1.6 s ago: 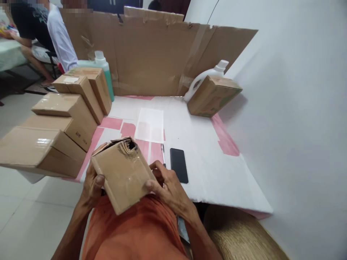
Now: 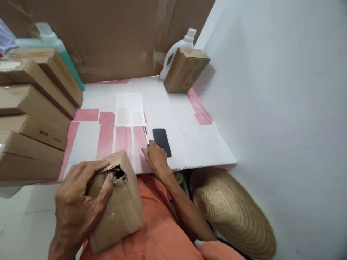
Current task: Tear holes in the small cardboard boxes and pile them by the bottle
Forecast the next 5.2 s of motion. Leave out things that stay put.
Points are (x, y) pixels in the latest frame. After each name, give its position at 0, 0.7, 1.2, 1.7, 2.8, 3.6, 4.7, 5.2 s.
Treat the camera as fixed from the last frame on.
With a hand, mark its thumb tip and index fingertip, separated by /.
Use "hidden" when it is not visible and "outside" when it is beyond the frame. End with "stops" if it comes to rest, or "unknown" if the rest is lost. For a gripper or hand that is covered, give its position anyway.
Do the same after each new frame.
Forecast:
small plain cardboard box: (115, 202) (115, 199) (118, 201) (117, 201) (118, 201) (116, 202) (99, 234) (97, 226)
clear pen with black grip: (146, 136) (171, 139) (172, 180) (168, 190) (188, 135) (137, 145) stops
black smartphone: (162, 142) (162, 142) (162, 142) (162, 142) (162, 142) (160, 142) (130, 223) (134, 212)
left hand: (111, 173)/(109, 165) (125, 182)/(114, 161) (129, 183)/(118, 165) (122, 179)/(117, 167) (133, 187)/(116, 166) (129, 185)/(115, 163) (114, 173)/(119, 166) (113, 170)/(117, 160)
right hand: (142, 148)/(146, 144) (147, 146)/(149, 146) (128, 180)/(122, 178) (122, 182)/(116, 186) (149, 152)/(149, 159) (157, 147)/(167, 142) (152, 232)/(123, 207) unknown

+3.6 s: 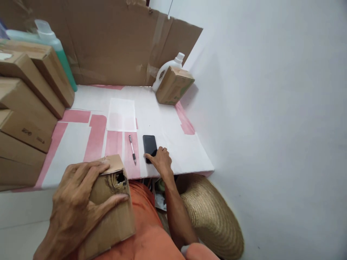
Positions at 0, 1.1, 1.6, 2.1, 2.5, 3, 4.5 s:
small plain cardboard box: (107, 206) (88, 234) (86, 229) (90, 215) (103, 206) (101, 207) (121, 169)
black smartphone: (150, 148) (125, 216) (128, 207) (132, 199) (156, 148) (155, 151) (151, 151)
left hand: (121, 188)/(109, 166) (106, 176)/(111, 169) (106, 173)/(110, 163) (107, 175)/(107, 164) (118, 181)/(106, 161) (118, 181)/(106, 160) (101, 199)/(94, 168)
right hand: (146, 153)/(156, 149) (145, 230)/(113, 211) unknown

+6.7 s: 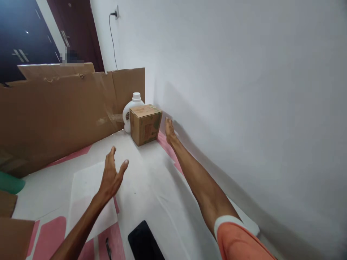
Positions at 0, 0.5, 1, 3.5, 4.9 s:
small cardboard box with green print: (145, 124) (144, 128) (56, 212) outside hidden
clear pen with black grip: (108, 248) (108, 248) (108, 248) hidden outside
left hand: (126, 160)/(114, 146) (140, 127)/(136, 124) outside/(9, 259) unknown
right hand: (164, 116)/(163, 116) (165, 125)/(155, 128) outside/(100, 207) unknown

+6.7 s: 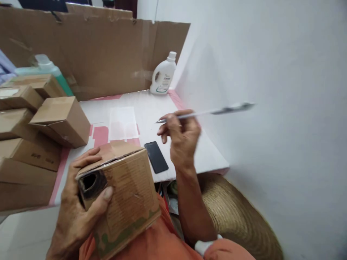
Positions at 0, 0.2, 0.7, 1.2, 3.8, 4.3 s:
small cardboard box with green print: (120, 199) (118, 198) (124, 194) (121, 199) (98, 156) (104, 158)
clear pen with black grip: (206, 113) (146, 132) (139, 148) (142, 153) stops
left hand: (112, 182)/(99, 160) (110, 182)/(95, 160) (117, 179)/(99, 158) (113, 181)/(97, 157) (61, 137)/(87, 137) (83, 162)/(88, 156)
right hand: (166, 115)/(164, 118) (144, 145)/(145, 146) (141, 159)/(142, 156) (152, 166)/(160, 158) (158, 157)/(160, 151) (121, 180)/(121, 167)

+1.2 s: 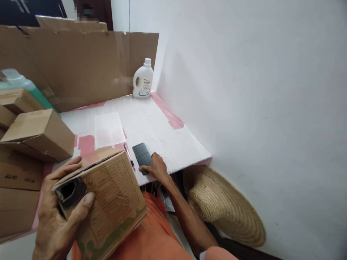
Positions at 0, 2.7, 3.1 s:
small cardboard box with green print: (103, 204) (80, 166) (89, 168)
left hand: (94, 188)/(77, 168) (35, 152)/(67, 149) (67, 176)/(73, 168)
right hand: (141, 168)/(148, 159) (146, 158)/(147, 152) (109, 187)/(109, 175)

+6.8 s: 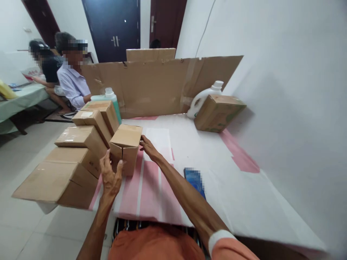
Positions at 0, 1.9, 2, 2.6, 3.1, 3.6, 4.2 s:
small plain cardboard box: (126, 149) (136, 175) (133, 177) (138, 219) (142, 224) (143, 218) (144, 217)
clear pen with black grip: (175, 181) (175, 181) (175, 181) (175, 181) (175, 181) (174, 178) (211, 204)
right hand: (139, 143)/(135, 140) (153, 185)/(152, 161) (151, 192)/(150, 165) (151, 199)/(148, 174) (153, 199)/(148, 182) (174, 195)/(176, 191) (176, 194)/(175, 193)

